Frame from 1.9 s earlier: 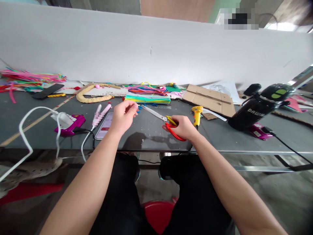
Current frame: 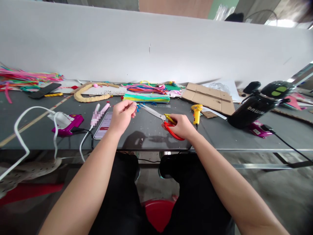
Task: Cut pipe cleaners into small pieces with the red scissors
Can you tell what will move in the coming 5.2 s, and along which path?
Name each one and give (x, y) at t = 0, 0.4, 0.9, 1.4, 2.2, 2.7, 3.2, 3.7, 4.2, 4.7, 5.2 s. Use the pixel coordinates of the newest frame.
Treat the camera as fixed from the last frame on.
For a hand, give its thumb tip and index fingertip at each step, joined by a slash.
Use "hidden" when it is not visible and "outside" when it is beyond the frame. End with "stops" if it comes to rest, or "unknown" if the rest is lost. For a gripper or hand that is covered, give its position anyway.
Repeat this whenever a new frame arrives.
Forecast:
left hand: (137, 105)/(137, 109) (138, 105)/(137, 110) (138, 106)/(137, 111) (137, 106)/(135, 113) (138, 107)/(133, 115) (138, 108)/(133, 115) (138, 106)/(139, 109) stops

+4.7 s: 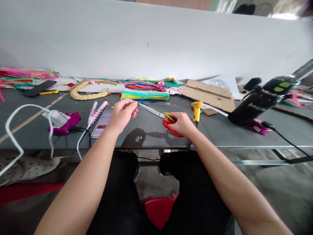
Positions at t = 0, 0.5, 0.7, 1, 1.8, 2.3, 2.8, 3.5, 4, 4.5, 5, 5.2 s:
left hand: (139, 104)/(138, 108) (139, 104)/(138, 109) (138, 104)/(137, 109) (137, 105)/(135, 110) stops

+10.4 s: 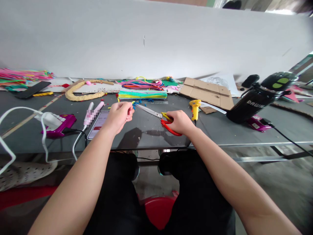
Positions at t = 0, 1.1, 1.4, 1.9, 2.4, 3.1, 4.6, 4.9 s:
left hand: (135, 107)/(128, 113) (136, 107)/(128, 113) (136, 107)/(129, 113) (136, 106)/(133, 111) (136, 106)/(133, 112) (136, 106)/(133, 112) (137, 107)/(135, 111) (137, 107)/(134, 110)

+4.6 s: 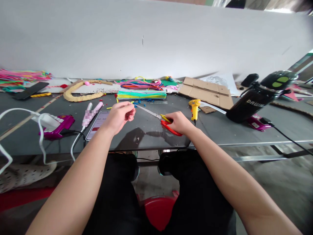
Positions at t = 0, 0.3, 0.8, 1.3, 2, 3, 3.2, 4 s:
scissors with red and yellow handles: (160, 117) (162, 117) (166, 115) (164, 103) (165, 98) (173, 95) (172, 95) (163, 113)
short blue pipe cleaner piece: (135, 106) (135, 105) (135, 105) (143, 106) (150, 112) (155, 112) (155, 111) (142, 106)
left hand: (136, 107)/(133, 111) (136, 107)/(133, 110) (136, 105)/(133, 112) (144, 106)/(139, 114) (151, 110)/(149, 118) (154, 105)/(154, 114) (157, 107)/(154, 111) (142, 107)/(141, 110)
right hand: (162, 123)/(171, 124) (162, 125)/(170, 125) (164, 123)/(173, 123) (155, 115)/(162, 115) (151, 113)/(160, 109) (158, 110)/(167, 108) (157, 111)/(166, 108) (161, 122)/(171, 122)

